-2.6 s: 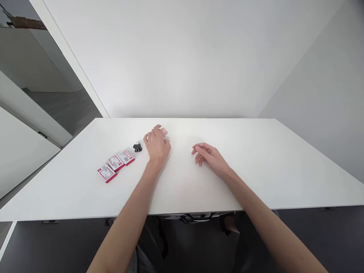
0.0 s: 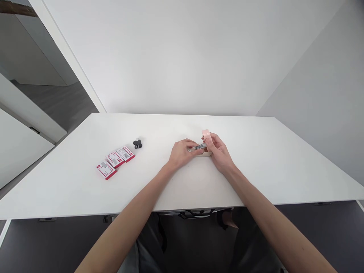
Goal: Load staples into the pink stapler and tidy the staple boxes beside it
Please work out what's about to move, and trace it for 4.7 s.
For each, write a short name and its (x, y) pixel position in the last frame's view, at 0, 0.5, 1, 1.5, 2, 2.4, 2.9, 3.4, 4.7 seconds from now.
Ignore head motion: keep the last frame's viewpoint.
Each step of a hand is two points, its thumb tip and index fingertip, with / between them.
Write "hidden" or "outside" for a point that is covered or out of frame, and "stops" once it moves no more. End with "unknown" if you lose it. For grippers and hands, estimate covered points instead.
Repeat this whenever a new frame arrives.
red and white staple box: (106, 169) (106, 169) (106, 169) (106, 169) (106, 176) (106, 181) (176, 181) (181, 181) (194, 178)
left hand: (204, 151)/(202, 151) (205, 152)/(203, 148) (206, 153)/(202, 149) (208, 156)/(201, 145) (146, 163)/(132, 146) (118, 181)/(99, 167) (182, 190)/(172, 165) (185, 190)/(178, 167) (193, 181)/(187, 167)
right hand: (207, 138)/(203, 138) (212, 137)/(207, 140) (206, 140)/(204, 141) (226, 131)/(210, 138) (226, 132)/(216, 139) (227, 140)/(221, 144) (223, 168)/(221, 169) (215, 170)/(211, 169) (213, 179)/(209, 172)

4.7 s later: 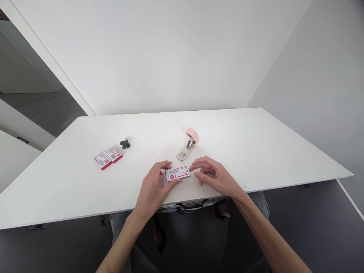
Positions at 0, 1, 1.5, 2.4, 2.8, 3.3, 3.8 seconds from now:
red and white staple box: (177, 174) (185, 169) (185, 170) (185, 168) (188, 167) stops
left hand: (178, 177)/(172, 164) (175, 177)/(179, 170) (170, 175)/(178, 168) (173, 175)/(177, 168) (178, 179)/(177, 169) (180, 181)/(177, 179) (178, 178)/(178, 180)
right hand: (195, 173)/(193, 167) (200, 167)/(200, 163) (202, 170)/(199, 169) (202, 168)/(199, 166) (199, 164)/(201, 161) (200, 166)/(200, 163) (200, 167)/(197, 159)

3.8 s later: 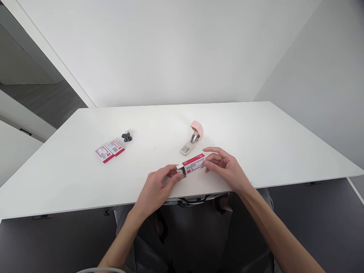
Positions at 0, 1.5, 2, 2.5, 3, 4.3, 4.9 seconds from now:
red and white staple box: (193, 164) (190, 170) (117, 162) (114, 162) stops
strip of metal staples: (181, 176) (181, 176) (181, 176) (181, 176) (183, 173) (201, 157) (194, 136)
left hand: (182, 173)/(181, 175) (183, 177)/(181, 176) (109, 167)/(107, 173) (160, 179)/(159, 172) (184, 174)/(183, 173) (203, 158)/(202, 155) (193, 138)/(191, 137)
right hand: (205, 162)/(202, 153) (202, 169)/(196, 160) (202, 165)/(197, 156) (201, 164)/(197, 160) (201, 164)/(197, 160) (206, 155)/(203, 159) (205, 155)/(203, 161)

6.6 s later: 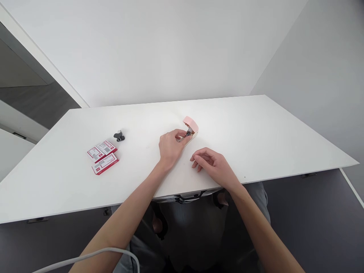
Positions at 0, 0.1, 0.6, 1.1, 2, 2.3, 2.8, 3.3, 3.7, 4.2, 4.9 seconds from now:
pink stapler: (190, 130) (190, 130) (190, 131) (188, 134) (184, 132) (185, 134) (187, 132) (187, 130) (186, 131) (186, 132) (183, 134)
left hand: (190, 136)/(188, 136) (189, 136)/(188, 137) (186, 135)/(186, 137) (183, 133)/(183, 137) (185, 135)/(186, 138) (184, 134)/(186, 138) (185, 140)/(184, 140) (187, 138)/(186, 138) (189, 137)/(188, 138) (188, 139)/(186, 139) (183, 136)/(181, 135)
right hand: (195, 156)/(194, 160) (195, 156)/(194, 160) (195, 156)/(194, 160) (195, 156)/(194, 160) (189, 129)/(184, 129) (189, 131)/(186, 124) (192, 129)/(192, 122) (191, 131)/(191, 122) (190, 131)/(190, 122) (190, 132)/(190, 122) (187, 136)/(185, 127)

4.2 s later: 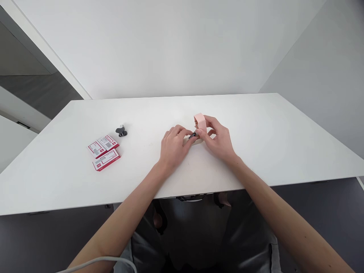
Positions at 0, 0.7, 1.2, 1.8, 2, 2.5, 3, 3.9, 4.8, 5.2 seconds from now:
red and white staple box: (106, 160) (106, 160) (106, 160) (106, 160) (110, 159) (129, 160) (184, 146) (196, 146) stops
red and white staple box: (97, 149) (97, 149) (97, 149) (97, 149) (97, 149) (97, 149) (97, 149) hidden (142, 151) (175, 138)
red and white staple box: (109, 143) (109, 143) (109, 143) (109, 143) (109, 143) (109, 143) (109, 143) (104, 144) (156, 147) (187, 135)
left hand: (195, 137)/(192, 137) (190, 134)/(186, 133) (177, 136)/(191, 121) (156, 147)/(159, 133) (122, 160)/(119, 147) (135, 175)/(135, 159) (186, 158)/(187, 141) (118, 146)/(103, 132) (157, 157)/(149, 139) (187, 144)/(184, 126)
right hand: (198, 130)/(197, 119) (194, 134)/(192, 124) (195, 133)/(193, 122) (196, 132)/(197, 123) (198, 129)/(199, 120) (206, 123)/(203, 125) (207, 122)/(203, 124) (200, 125)/(200, 121) stops

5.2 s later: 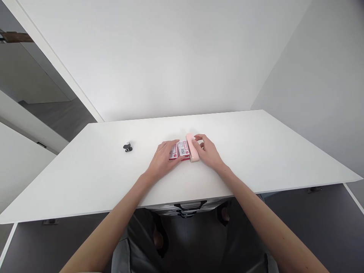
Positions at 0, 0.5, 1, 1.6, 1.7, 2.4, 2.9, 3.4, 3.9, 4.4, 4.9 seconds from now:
red and white staple box: (173, 152) (174, 152) (183, 148) stops
red and white staple box: (183, 149) (184, 151) (184, 157) stops
black binder clips: (128, 147) (128, 147) (128, 147) (128, 147) (128, 147) (128, 147) (142, 144) (156, 142) (177, 141) (179, 141) (181, 141)
left hand: (183, 157)/(180, 142) (186, 159)/(180, 139) (186, 147)/(180, 133) (177, 149)/(177, 139) (177, 149)/(178, 139) (177, 149)/(179, 141) (151, 145)/(141, 137) (157, 147)/(158, 137) (173, 147)/(179, 138) (170, 148)/(173, 136) (171, 149)/(174, 137)

